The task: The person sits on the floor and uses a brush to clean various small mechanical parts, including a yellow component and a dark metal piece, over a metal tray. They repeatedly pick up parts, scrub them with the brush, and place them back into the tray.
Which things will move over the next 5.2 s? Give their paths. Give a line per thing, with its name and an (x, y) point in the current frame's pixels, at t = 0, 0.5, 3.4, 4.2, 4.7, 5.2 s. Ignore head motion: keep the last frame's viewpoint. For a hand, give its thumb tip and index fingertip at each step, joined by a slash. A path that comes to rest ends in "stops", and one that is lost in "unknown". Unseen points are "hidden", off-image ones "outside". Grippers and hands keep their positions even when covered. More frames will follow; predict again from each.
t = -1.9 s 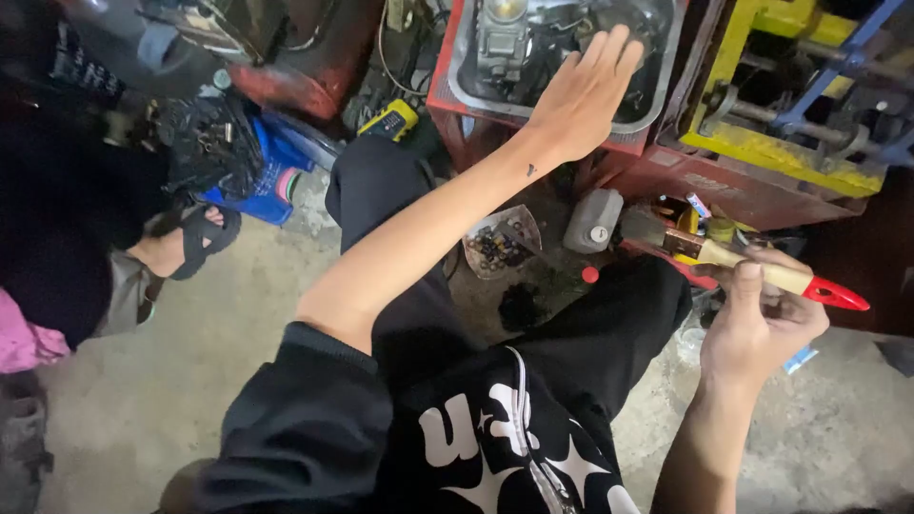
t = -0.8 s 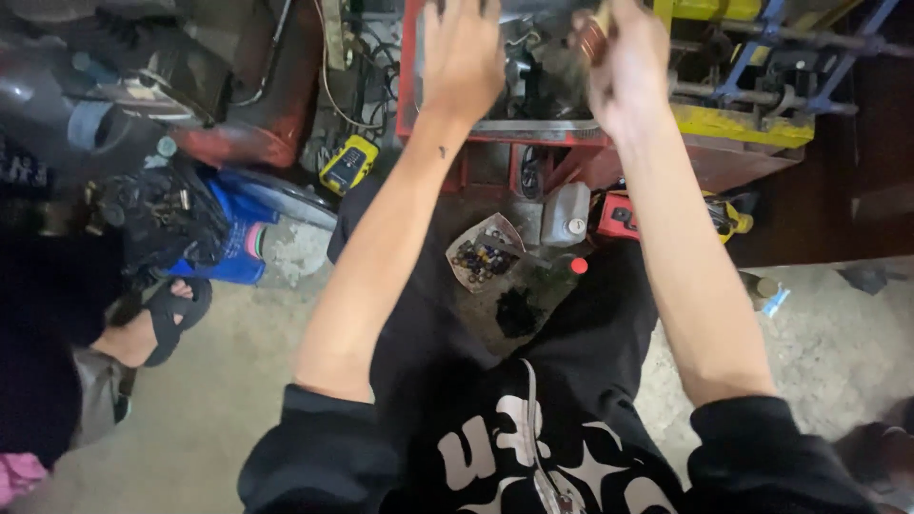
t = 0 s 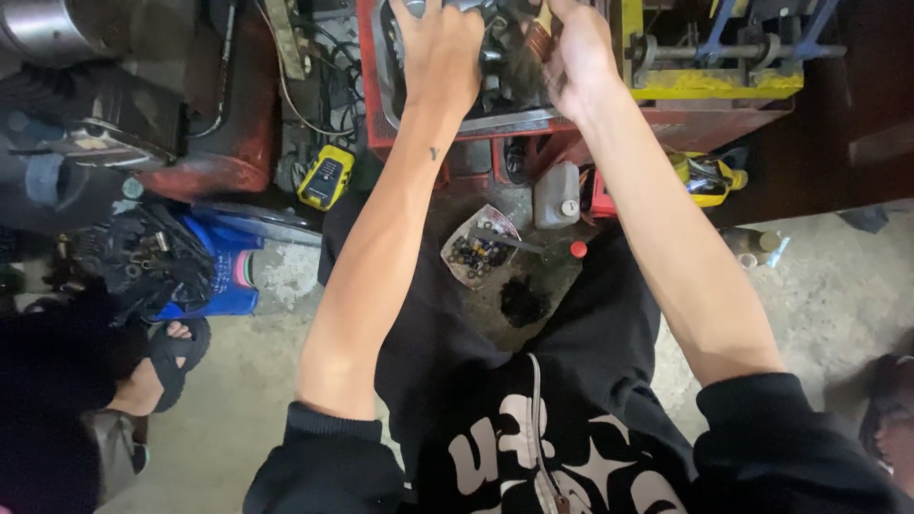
wooden paintbrush with red handle tip: (544, 17) (549, 35) hidden (571, 242) (581, 237) (580, 239)
left hand: (450, 53)/(466, 50) (462, 54)/outside unknown
right hand: outside/(534, 4) outside/(542, 18) (614, 78)/(626, 87) (588, 227)/(572, 225) stops

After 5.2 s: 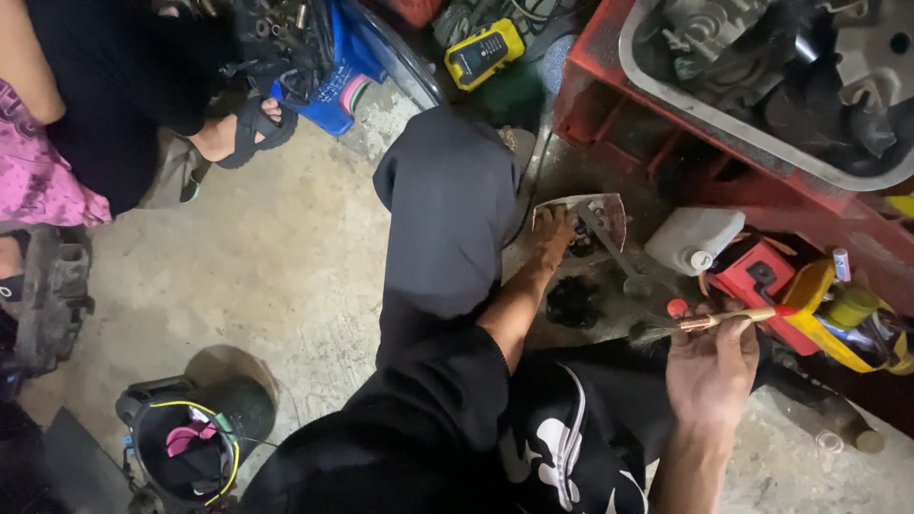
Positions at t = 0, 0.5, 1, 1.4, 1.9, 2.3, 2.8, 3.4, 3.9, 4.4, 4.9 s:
wooden paintbrush with red handle tip: (714, 320) (724, 328) (760, 340) (859, 354) outside outside outside outside outside outside outside
small yellow roller: hidden hidden hidden (742, 202) (773, 125) (715, 119) (709, 124) (712, 136) (719, 142) (722, 145) (739, 138)
small dark metal roller: hidden hidden hidden (829, 233) (894, 112) (819, 126) (827, 136) (836, 154) (844, 151) (841, 152) (845, 92)
left hand: (575, 231)/(567, 212) (560, 229)/(566, 221) (632, 222)/(614, 230) (812, 239)/(836, 215) (858, 114)/(823, 139) (798, 139)/(822, 107) (818, 160)/(827, 124) (836, 177)/(835, 134) (829, 166)/(859, 129) (820, 156)/(851, 132) (834, 122)/(747, 169)
right hand: (736, 319)/(728, 303) (747, 328)/(739, 308) (793, 340)/(775, 326) (904, 361)/(892, 344) outside outside outside outside outside outside outside

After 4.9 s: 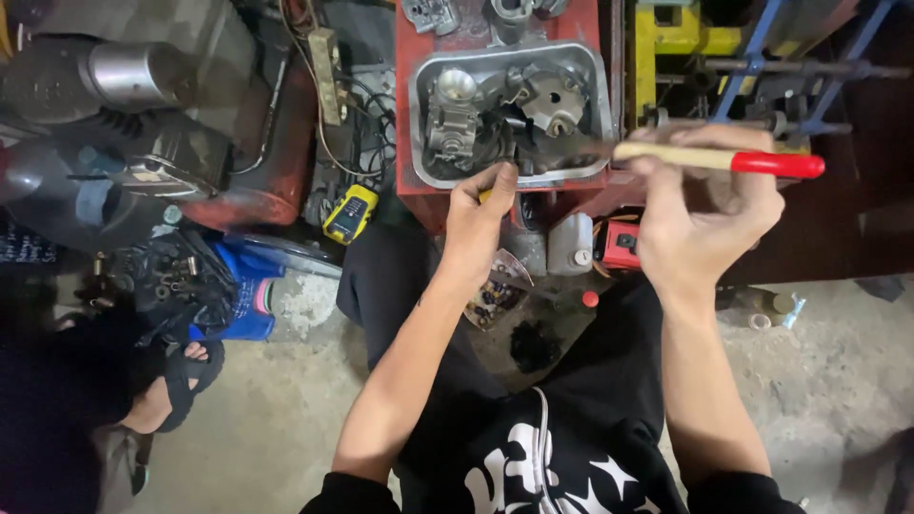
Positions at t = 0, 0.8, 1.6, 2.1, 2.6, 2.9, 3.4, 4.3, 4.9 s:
wooden paintbrush with red handle tip: (683, 156) (549, 101) (497, 81) (596, 59) (698, 106) (687, 125) (730, 141) (716, 173) (699, 183)
small yellow roller: (484, 196) hidden (464, 138) (469, 126) (512, 144) (539, 156) (530, 150) (537, 146) (541, 144)
small dark metal roller: (508, 153) (520, 102) hidden hidden hidden hidden hidden hidden hidden
left hand: (513, 167)/(503, 206) (483, 134)/(509, 123) (474, 147)/(463, 121) (468, 142)/(469, 113) (527, 147)/(541, 117) (530, 159)/(534, 132) (525, 157)/(528, 133) (532, 164)/(541, 138) (529, 164)/(540, 136)
right hand: (656, 138)/(681, 143) (511, 109)/(517, 99) (493, 94)/(503, 87) (572, 77)/(562, 75) (644, 104)/(677, 97) (638, 118)/(672, 111) (655, 124)/(703, 122) (661, 159)/(702, 148) (642, 171)/(681, 160)

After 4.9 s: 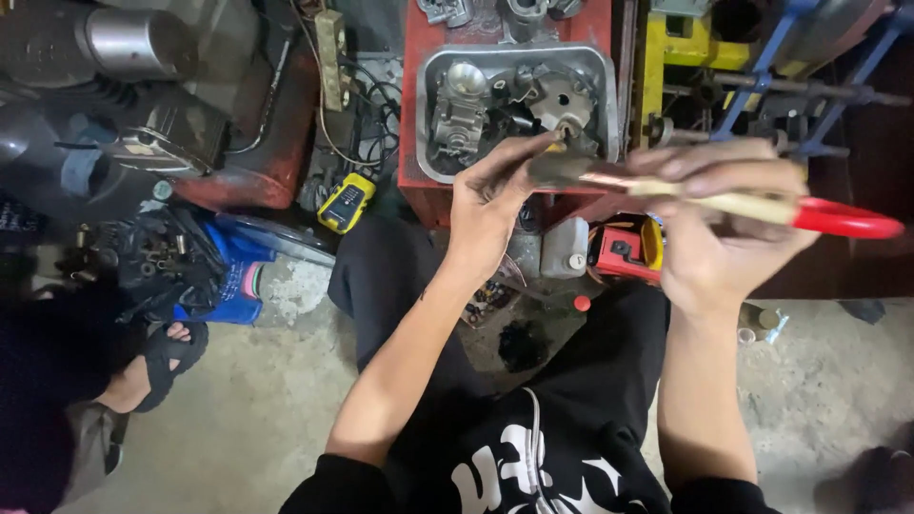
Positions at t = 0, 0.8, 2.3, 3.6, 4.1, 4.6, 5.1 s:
wooden paintbrush with red handle tip: (714, 198) (739, 177) (740, 200) (730, 172) (707, 174) (693, 193) (684, 218)
small yellow roller: (554, 147) (549, 157) (540, 160) (536, 156) (546, 163) (536, 148) (534, 149)
left hand: (541, 166)/(553, 139) (537, 167)/(544, 142) (530, 176)/(486, 170) (527, 171)/(488, 147) (530, 174)/(549, 141) (525, 163)/(545, 145) (520, 161)/(536, 140)
right hand: (658, 182)/(698, 174) (667, 164)/(706, 155) (677, 173)/(718, 172) (675, 149)/(699, 154) (657, 158)/(695, 160) (646, 184)/(676, 183) (636, 188)/(659, 194)

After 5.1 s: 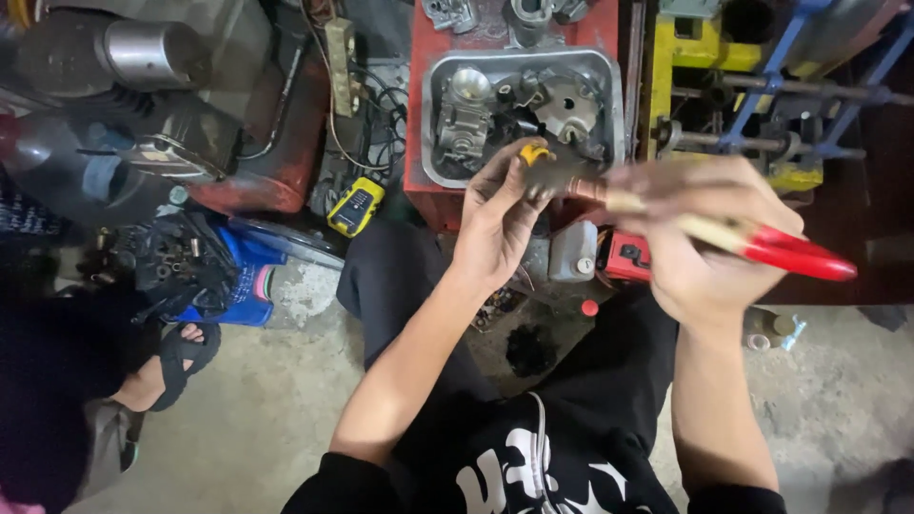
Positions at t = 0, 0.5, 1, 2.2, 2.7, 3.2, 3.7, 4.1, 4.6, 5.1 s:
wooden paintbrush with red handle tip: (683, 221) (701, 206) (714, 168) (693, 242) (701, 267) (715, 288) (671, 286) (618, 282) (620, 288) (595, 284)
white plastic tub of small parts: (498, 298) (498, 298) (498, 298) (498, 298) (498, 298) (498, 298) (498, 298) (489, 287) (489, 282) (494, 264)
right hand: (635, 192)/(657, 198) (635, 175)/(671, 180) (656, 140)/(681, 145) (670, 236)/(686, 235) (676, 264)/(689, 264) (691, 283)/(700, 283) (653, 280)/(662, 279) (599, 283)/(608, 283) (602, 289)/(610, 285) (580, 285)/(585, 279)

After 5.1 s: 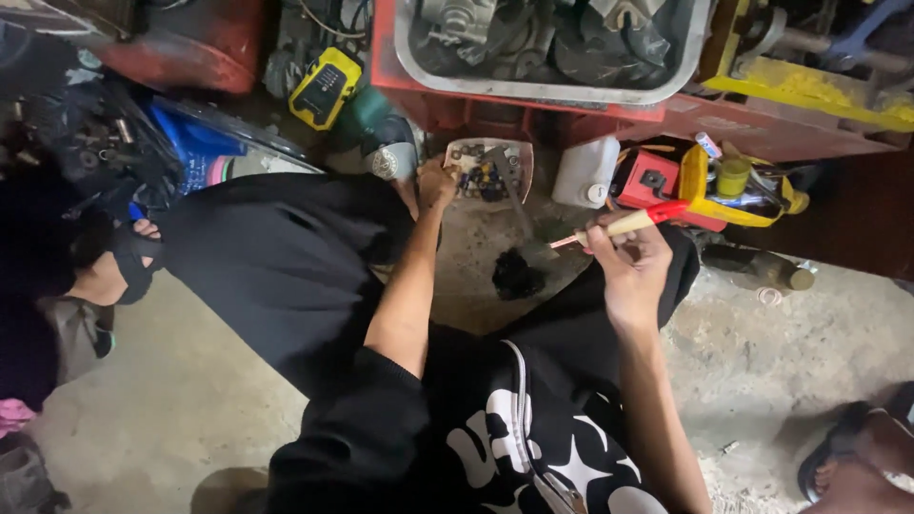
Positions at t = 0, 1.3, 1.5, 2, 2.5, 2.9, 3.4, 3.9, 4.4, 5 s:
wooden paintbrush with red handle tip: (607, 230) (600, 232) (618, 240) (810, 228) outside outside outside outside outside outside
left hand: (449, 157)/(445, 160) (498, 175)/(482, 171) (504, 176)/(489, 172) (540, 157)/(521, 168) outside outside outside (593, 14)/outside outside (618, 18)/outside
right hand: (588, 229)/(596, 223) (589, 227)/(595, 220) (605, 236)/(611, 230) (773, 211)/(791, 212) outside outside outside outside outside outside

